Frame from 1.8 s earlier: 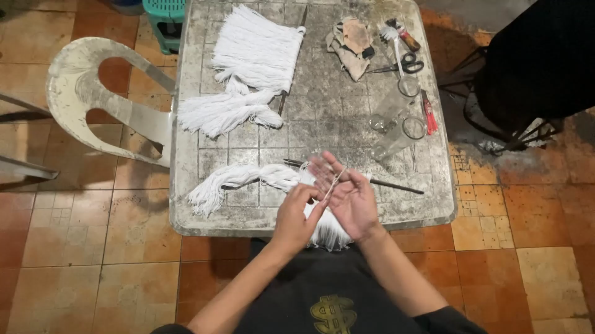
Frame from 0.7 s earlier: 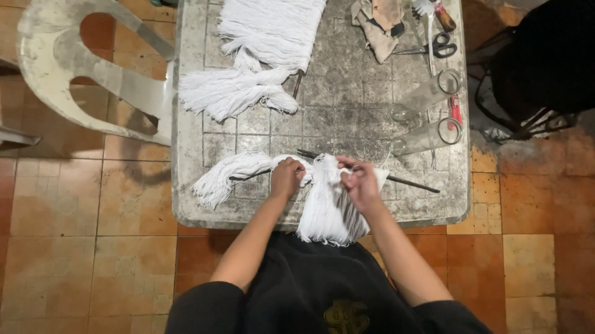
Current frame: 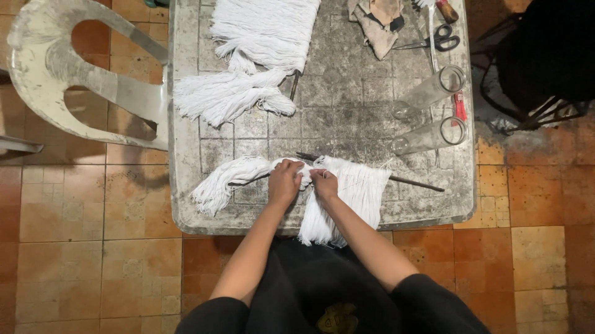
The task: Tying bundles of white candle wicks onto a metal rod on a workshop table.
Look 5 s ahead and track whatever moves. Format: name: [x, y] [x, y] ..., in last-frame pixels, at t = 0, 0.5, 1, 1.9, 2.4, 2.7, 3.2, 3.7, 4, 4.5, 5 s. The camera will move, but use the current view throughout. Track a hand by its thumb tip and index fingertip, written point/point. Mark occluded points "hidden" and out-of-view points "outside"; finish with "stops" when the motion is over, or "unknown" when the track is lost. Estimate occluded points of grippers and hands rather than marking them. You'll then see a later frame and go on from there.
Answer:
white wick strands: [318, 175] [316, 177] [365, 189] [429, 201] [406, 218] [402, 216] [342, 203] [321, 197] [328, 196] [315, 203] [313, 207]
left hand: [300, 176]/[302, 169] [300, 174]/[301, 168] [296, 171]/[299, 166] [385, 194]/[398, 173] [405, 215]/[404, 199] [388, 244]/[393, 241] [281, 212]/[278, 225] [252, 203]/[251, 200] [279, 192]/[275, 191] [252, 210]/[248, 210] [296, 217]/[291, 214]
right hand: [312, 171]/[312, 172] [308, 175]/[310, 175] [376, 189]/[377, 189] [412, 247]/[422, 195] [384, 230]/[385, 217] [385, 226]/[389, 220] [396, 183]/[395, 185] [383, 195]/[383, 193] [379, 196]/[381, 192] [360, 193]/[371, 185] [316, 220]/[328, 211]

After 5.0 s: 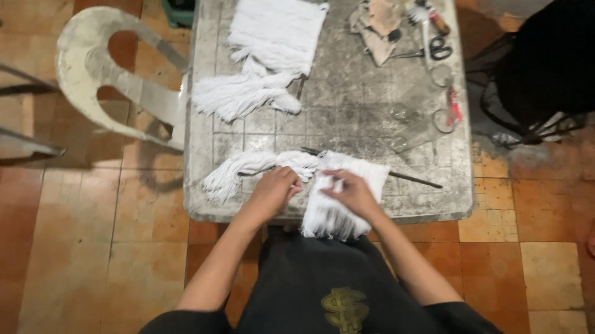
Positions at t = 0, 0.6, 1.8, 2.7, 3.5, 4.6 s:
white wick strands: [316, 181] [394, 151] [351, 180] [365, 175] [350, 174] [363, 172]
left hand: [301, 190]/[296, 188] [308, 166]/[314, 172] [353, 184]/[355, 180] [356, 171]/[350, 175] [332, 163]/[336, 170] [337, 179]/[333, 182]
right hand: [319, 191]/[330, 184] [408, 146]/[412, 148] [332, 192]/[333, 183] [352, 184]/[355, 177] [356, 172]/[352, 176] [346, 188]/[346, 184]

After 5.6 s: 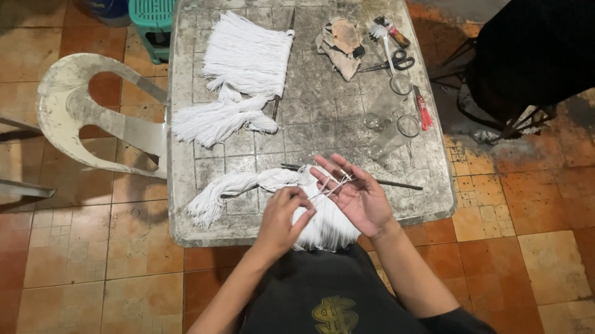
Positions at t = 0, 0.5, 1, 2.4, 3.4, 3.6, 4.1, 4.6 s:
white wick strands: [330, 187] [304, 195] [326, 200] [349, 222] [311, 194] [304, 196] [302, 204] [303, 205]
left hand: [314, 210]/[309, 209] [298, 219]/[286, 181] [285, 204]/[284, 207] [275, 181]/[279, 176] [291, 192]/[294, 196] [266, 200]/[269, 203] [247, 214]/[250, 217] [263, 227]/[262, 227]
right hand: [357, 167]/[332, 152] [315, 186]/[300, 180] [372, 167]/[364, 177] [353, 240]/[371, 252] [321, 175]/[323, 181] [331, 176]/[333, 180] [343, 186]/[347, 189] [338, 187]/[342, 191]

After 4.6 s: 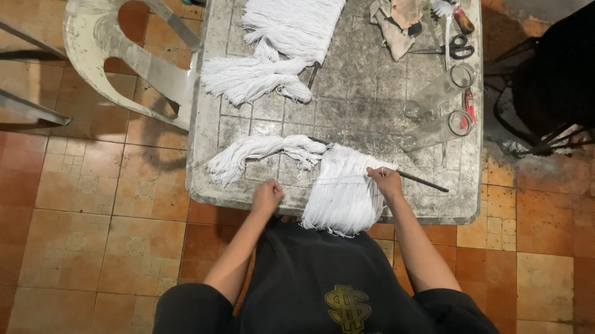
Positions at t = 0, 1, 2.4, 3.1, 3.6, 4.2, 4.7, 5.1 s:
white wick strands: [327, 181] [323, 177] [331, 170] [349, 166] [353, 169] [351, 171] [429, 147] [447, 155]
left hand: [282, 194]/[281, 194] [263, 177]/[259, 178] [272, 170]/[268, 171] [323, 152]/[325, 148] [346, 168]/[342, 172] [338, 162]/[341, 162] [285, 167]/[291, 162] [294, 170]/[292, 166]
right hand: [368, 169]/[370, 174] [378, 166]/[378, 165] [371, 157]/[378, 146] [336, 176]/[337, 173] [339, 179]/[341, 178] [335, 183]/[338, 180] [455, 135]/[458, 147] [430, 157]/[437, 156]

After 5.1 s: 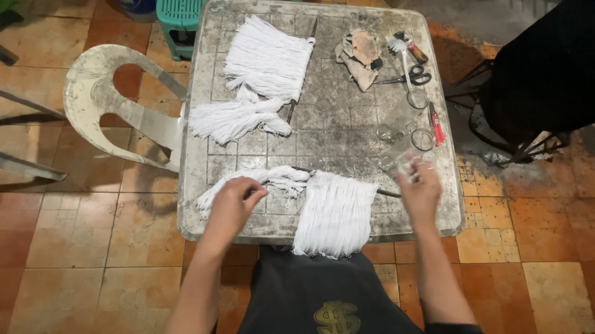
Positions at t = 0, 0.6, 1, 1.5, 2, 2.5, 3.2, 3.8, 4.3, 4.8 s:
white wick strands: [404, 172] [314, 189] [311, 186] [318, 191] [329, 186] [329, 185] [329, 191] [323, 192] [327, 191] [322, 186]
left hand: [269, 198]/[267, 195] [301, 193]/[301, 193] [315, 208]/[312, 205] [311, 189]/[314, 184] [314, 186]/[313, 187] [322, 192]/[322, 189] [294, 180]/[302, 190] [300, 180]/[305, 186] [304, 182]/[307, 188] [306, 193]/[308, 200]
right hand: [390, 175]/[396, 173] [301, 203]/[300, 198] [296, 196]/[294, 191] [315, 192]/[319, 186] [320, 195]/[325, 191] [330, 182]/[325, 188] [339, 176]/[335, 176] [322, 199]/[319, 194] [323, 193]/[320, 192] [318, 192]/[321, 198]

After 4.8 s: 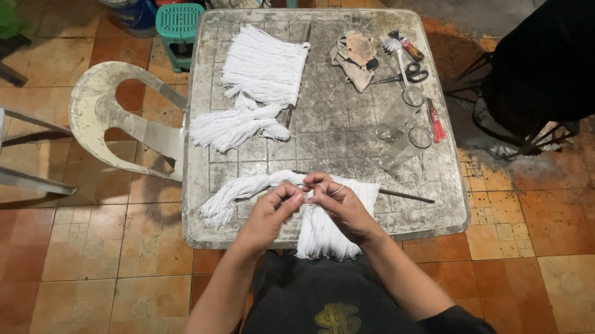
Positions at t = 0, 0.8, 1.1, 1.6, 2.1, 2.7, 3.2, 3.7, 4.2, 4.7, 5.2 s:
white wick strands: [316, 190] [325, 192] [326, 192] [331, 194] [344, 194] [342, 198] [302, 191] [328, 191] [332, 192] [321, 190] [318, 190]
left hand: [300, 198]/[302, 205] [317, 198]/[312, 193] [329, 196]/[323, 196] [339, 201]/[326, 193] [310, 213]/[312, 229] [281, 208]/[276, 210] [281, 193]/[282, 190] [274, 184]/[279, 178] [292, 171]/[312, 171] [307, 200]/[311, 205] [278, 195]/[277, 208]
right hand: [312, 196]/[316, 201] [338, 179]/[314, 171] [341, 182]/[316, 179] [346, 178]/[324, 170] [365, 168]/[349, 158] [399, 171]/[394, 178] [294, 193]/[298, 192] [320, 201]/[322, 199] [310, 197]/[307, 188] [304, 188]/[312, 182] [320, 177]/[326, 176]

